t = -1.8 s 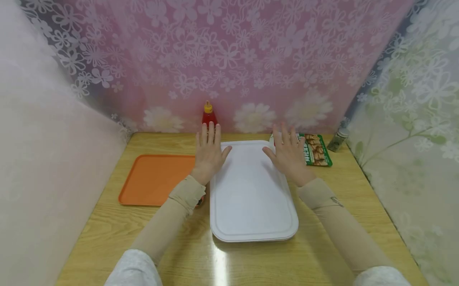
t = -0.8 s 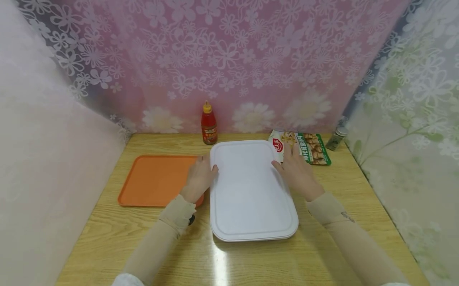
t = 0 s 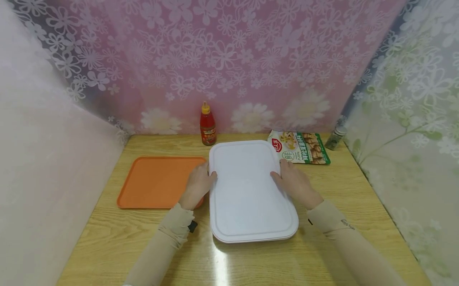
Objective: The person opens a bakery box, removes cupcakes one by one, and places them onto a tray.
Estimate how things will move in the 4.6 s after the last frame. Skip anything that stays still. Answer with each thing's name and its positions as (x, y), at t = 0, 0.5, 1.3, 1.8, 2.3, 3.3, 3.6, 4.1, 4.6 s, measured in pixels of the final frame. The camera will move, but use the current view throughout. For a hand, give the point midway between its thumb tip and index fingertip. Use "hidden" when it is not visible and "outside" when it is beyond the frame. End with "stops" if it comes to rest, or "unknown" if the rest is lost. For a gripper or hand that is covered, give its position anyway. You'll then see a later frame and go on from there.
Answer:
white plastic box lid: (251, 190) (252, 190) (255, 187) (259, 183) (269, 181) (293, 180) (299, 180) (315, 183) (331, 187)
left hand: (217, 168) (218, 167) (221, 162) (225, 157) (234, 156) (258, 152) (264, 153) (277, 156) (293, 163)
right hand: (281, 165) (283, 166) (287, 162) (293, 160) (302, 158) (330, 160) (336, 160) (354, 163) (373, 168)

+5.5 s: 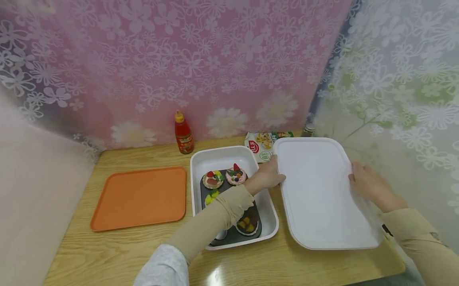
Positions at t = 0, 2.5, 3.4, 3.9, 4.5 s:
white plastic box lid: (322, 191) (322, 213) stops
left hand: (285, 166) (303, 199) (275, 170) (229, 158) (222, 175)
right hand: (358, 171) (349, 188) (313, 160) (274, 152) (256, 160)

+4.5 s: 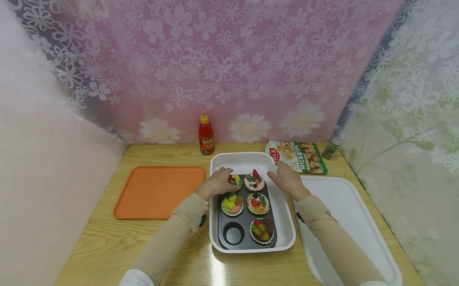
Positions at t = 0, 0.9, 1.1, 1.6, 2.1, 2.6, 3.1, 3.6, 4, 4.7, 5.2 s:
tan cupcake with brown, red and yellow toppings: (233, 183) (234, 183) (234, 183) (234, 182) (230, 170) (204, 160) (173, 159) (156, 164) (149, 166) stops
left hand: (241, 179) (240, 186) (240, 187) (239, 187) (235, 170) (210, 158) (181, 157) (164, 162) (156, 164) (155, 166) (169, 153)

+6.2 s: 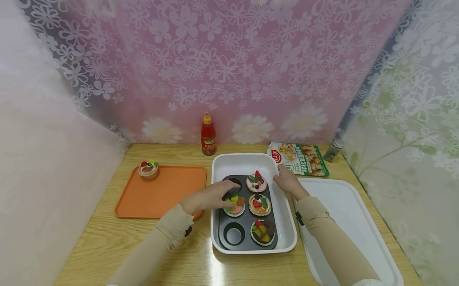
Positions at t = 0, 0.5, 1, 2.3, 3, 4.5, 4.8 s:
white cupcake with yellow, green and orange fruit: (234, 206) (235, 205) (235, 206) (212, 172) (183, 165) (169, 165) (169, 166)
left hand: (243, 196) (246, 206) (245, 208) (223, 172) (194, 167) (178, 166) (186, 155)

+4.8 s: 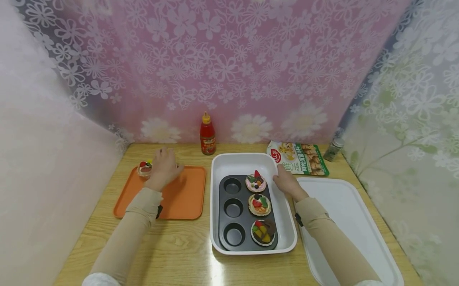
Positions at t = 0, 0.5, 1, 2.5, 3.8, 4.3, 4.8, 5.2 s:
pink cupcake with strawberry and berries: (256, 182) (256, 182) (256, 182) (257, 183) (245, 167) (227, 158) (209, 155) (198, 159)
left hand: (185, 155) (233, 149) (258, 164) (266, 183) (254, 168) (236, 159) (217, 156) (206, 158)

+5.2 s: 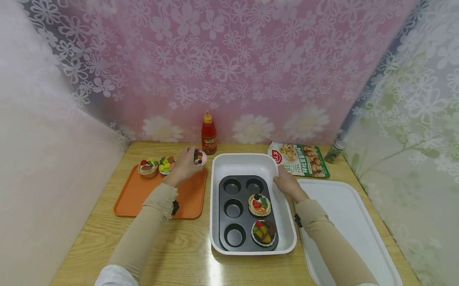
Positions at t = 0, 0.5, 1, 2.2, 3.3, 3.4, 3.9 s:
pink cupcake with strawberry and berries: (199, 158) (194, 162) (192, 163) (190, 166) stops
left hand: (207, 157) (203, 160) (200, 162) (198, 164) (247, 153) (252, 158) (263, 184)

